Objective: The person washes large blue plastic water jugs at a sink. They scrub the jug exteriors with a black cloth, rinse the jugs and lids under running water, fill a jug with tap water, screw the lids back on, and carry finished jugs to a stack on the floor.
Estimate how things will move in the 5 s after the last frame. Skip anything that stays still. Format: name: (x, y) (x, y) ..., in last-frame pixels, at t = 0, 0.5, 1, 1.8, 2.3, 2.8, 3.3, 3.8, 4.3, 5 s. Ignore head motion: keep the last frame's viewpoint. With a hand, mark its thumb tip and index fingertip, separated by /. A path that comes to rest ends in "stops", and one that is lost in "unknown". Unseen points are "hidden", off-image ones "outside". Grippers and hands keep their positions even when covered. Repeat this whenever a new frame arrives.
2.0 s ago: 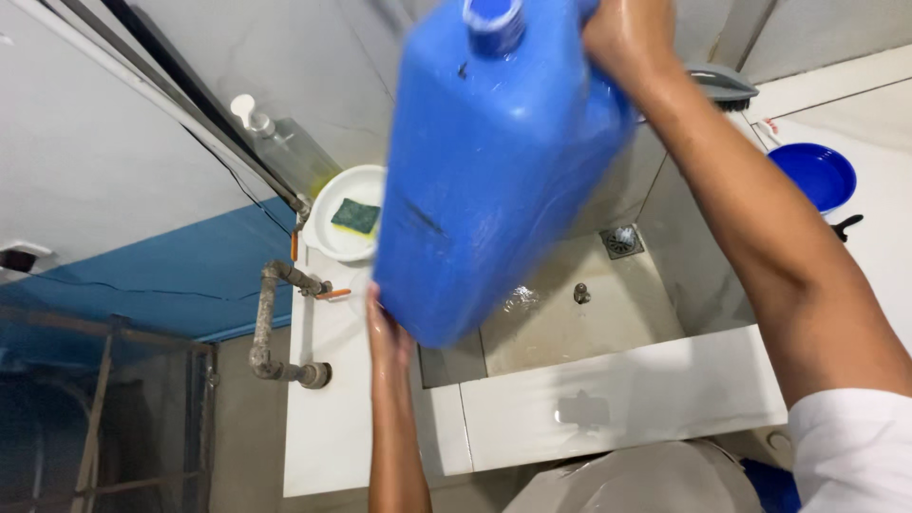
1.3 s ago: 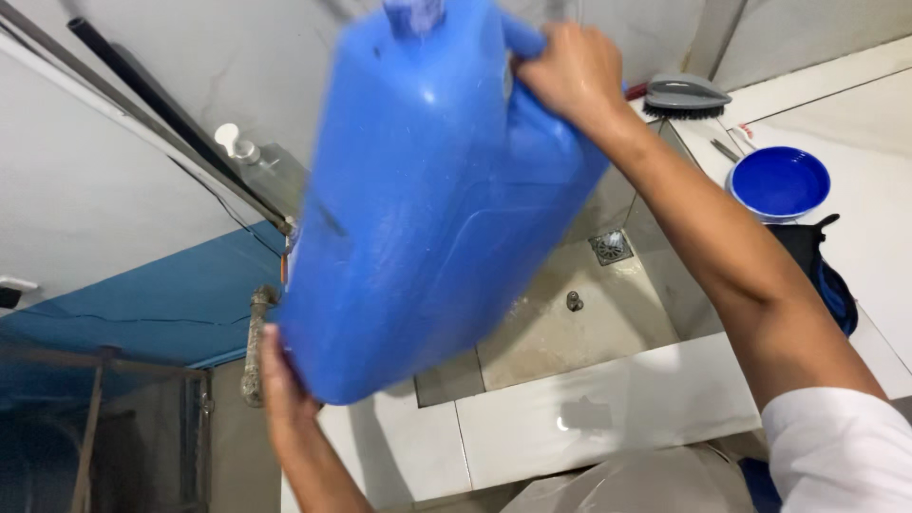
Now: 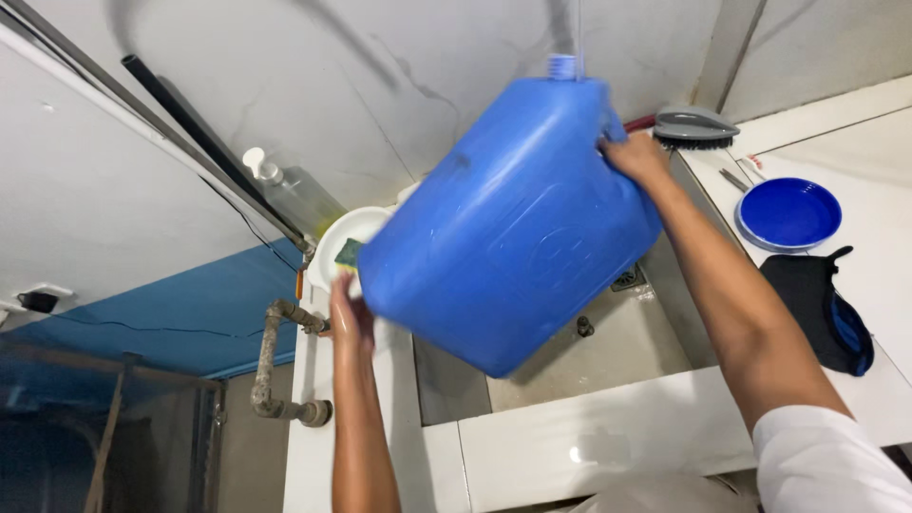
light blue plastic water jug: (513, 228) (575, 154) (653, 189) (620, 215) (595, 232) (602, 230) (598, 225) (591, 208) (561, 184) (564, 264)
orange valve lever: hidden hidden (335, 334) (283, 335) (284, 329) (286, 327) (289, 326) (313, 328) (341, 331) (341, 331)
left hand: (344, 267)/(363, 262) (467, 49)/(438, 23) (311, 305)/(312, 305) (285, 326)/(276, 321) (296, 324)/(260, 325) (299, 320)/(259, 323) (303, 320)/(263, 319) (366, 307)/(328, 296) (408, 213)/(429, 189) (413, 217)/(395, 179)
right hand: (591, 138)/(619, 147) (593, 203)/(569, 218) (590, 233)/(569, 241) (590, 254)/(574, 256) (586, 259)/(572, 258) (587, 254)/(574, 249) (583, 250)/(571, 240) (583, 236)/(572, 221) (592, 219)/(582, 199) (682, 206)/(684, 172)

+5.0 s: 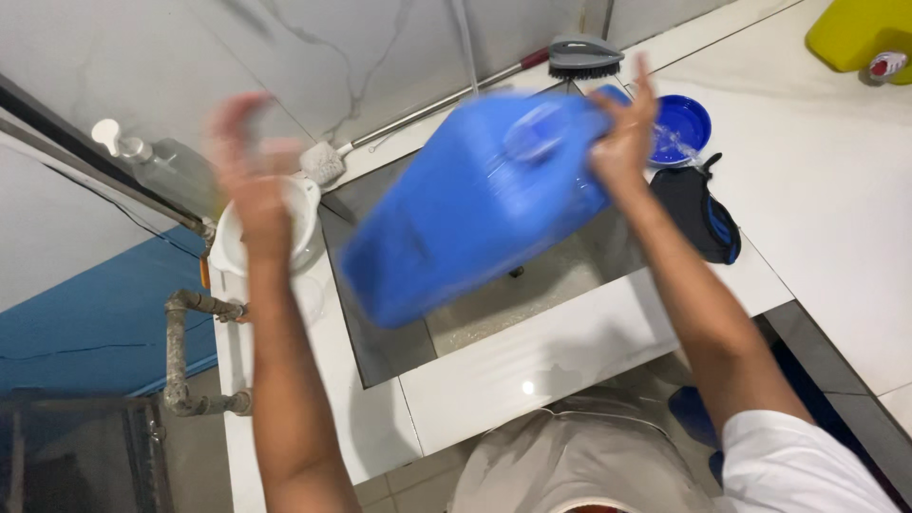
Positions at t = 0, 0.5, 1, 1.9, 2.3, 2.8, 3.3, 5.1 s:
light blue plastic water jug: (477, 207) (486, 240) (467, 261) (429, 246) outside outside outside hidden
dark blue round jug lid: (675, 131) (675, 131) (486, 134) (751, 241) outside outside outside hidden
left hand: (304, 173)/(274, 132) (452, 227)/(444, 211) (431, 269)/(418, 262) (353, 255)/(334, 247) (883, 222)/outside unknown
right hand: (577, 133)/(575, 98) (598, 169)/(615, 135) (506, 175)/(488, 168) (724, 237)/(715, 223) outside outside outside (294, 468)/(280, 460)

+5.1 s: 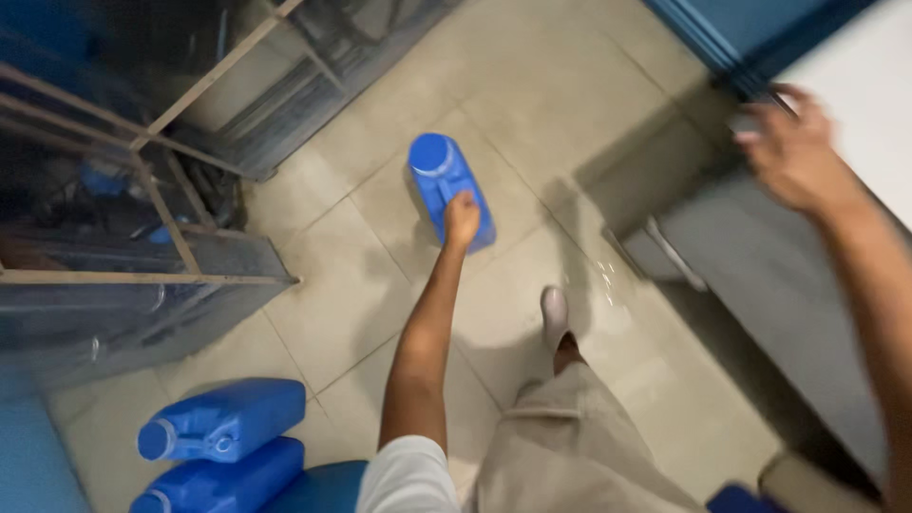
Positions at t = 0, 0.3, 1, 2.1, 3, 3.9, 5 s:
blue plastic water jug with teal spout: (453, 194) (447, 185) (475, 196) outside outside outside outside
blue round jug lid with whitish rim: (430, 154) (425, 154) (443, 133) outside outside outside outside
left hand: (472, 193)/(474, 182) (450, 183)/(429, 184) (453, 197)/(447, 196) outside outside outside outside

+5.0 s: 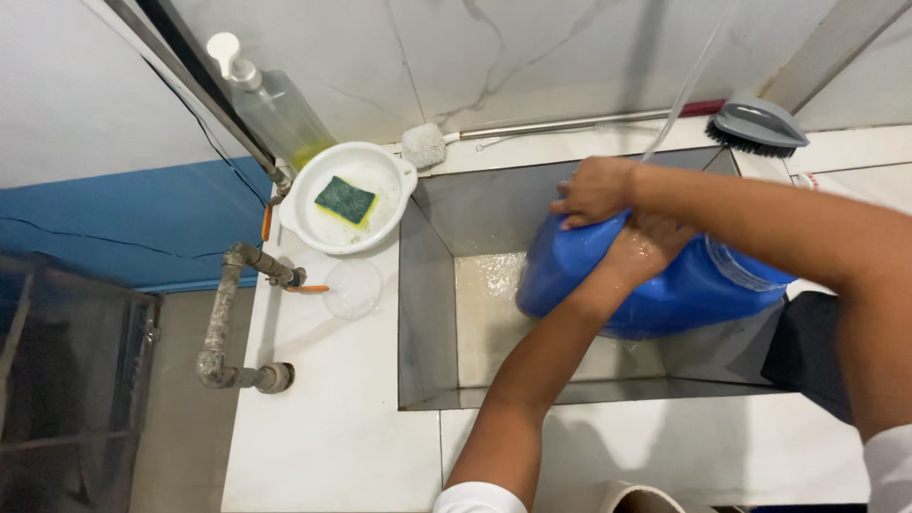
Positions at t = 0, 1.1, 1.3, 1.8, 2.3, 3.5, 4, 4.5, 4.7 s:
blue plastic water jug with teal spout: (641, 271) (647, 277) (653, 261) (641, 265) (621, 263) (659, 278) (630, 283) (624, 288) (660, 269)
blue round jug lid with whitish rim: (751, 265) (762, 251) (742, 241) (705, 216) (695, 192) (751, 244) (774, 160) (604, 141) (608, 137)
left hand: (687, 232)/(706, 206) (695, 237)/(700, 211) (687, 225)/(695, 200) (652, 214)/(632, 196) (618, 253)/(603, 237) (631, 261)/(621, 243) (596, 272)/(584, 253) (596, 279)/(582, 261) (621, 235)/(603, 187)
right hand: (563, 224)/(568, 213) (563, 193)/(572, 197) (607, 142)/(605, 162) (629, 123)/(621, 138) (623, 187)/(668, 145) (658, 248)/(672, 214) (790, 141)/(729, 122) (623, 122)/(608, 127) (628, 134)/(618, 134)

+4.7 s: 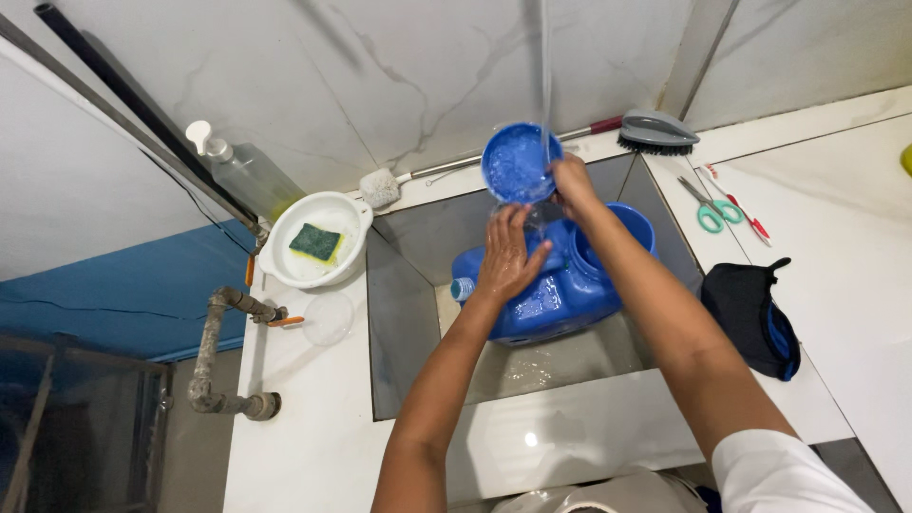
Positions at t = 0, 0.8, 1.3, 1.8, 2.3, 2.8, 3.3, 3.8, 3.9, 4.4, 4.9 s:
blue plastic water jug with teal spout: (553, 282) (553, 282) (553, 282) (553, 282) (525, 282) (531, 268) (519, 267) (525, 262) (535, 260) (524, 268) (449, 301)
blue round jug lid with whitish rim: (522, 164) (518, 175) (539, 184) (534, 171) (508, 178) (741, 217) (770, 221) stops
left hand: (549, 243)/(526, 205) (536, 186)/(528, 182) (507, 182)/(515, 185) (563, 219)/(535, 192) (517, 249)/(491, 241) (512, 244)/(488, 241) (497, 247)/(476, 250) (502, 241)/(490, 232) (515, 228)/(505, 224) (499, 267)/(489, 258) (399, 318)/(384, 322)
right hand: (547, 159)/(539, 160) (518, 150)/(509, 167) (530, 117)/(520, 133) (544, 156)/(546, 136) (529, 161)/(519, 126) (771, 194)/(792, 188) (528, 171)/(519, 179) (533, 165)/(521, 174) (530, 155)/(520, 164) (537, 162)/(536, 175) (521, 201)/(519, 207)

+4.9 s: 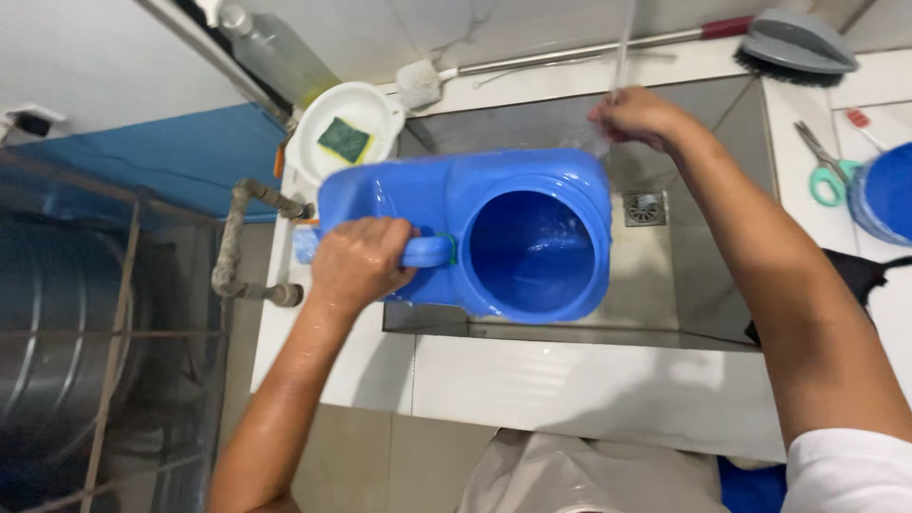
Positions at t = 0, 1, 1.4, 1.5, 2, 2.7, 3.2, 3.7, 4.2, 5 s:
blue plastic water jug with teal spout: (463, 235) (498, 177) (581, 200) (593, 198) (597, 208) (524, 105) (465, 104) (471, 122) (596, 118) (669, 129)
orange valve lever: (313, 221) (313, 221) (313, 221) (313, 221) (313, 221) (313, 221) (313, 221) (313, 221) (299, 210) (279, 195)
left hand: (415, 238)/(397, 240) (432, 184)/(421, 172) (587, 166)/(562, 154) (598, 150)/(573, 145) (532, 180)/(533, 179) (413, 234)/(435, 233) (322, 220)/(346, 215) (307, 213)/(327, 205) (249, 70)/(263, 45) (258, 181)/(266, 182)
right hand: (591, 109)/(587, 117) (599, 55)/(593, 63) (611, 30)/(593, 51) (616, 15)/(600, 35) (583, 178)/(597, 120) outside unknown

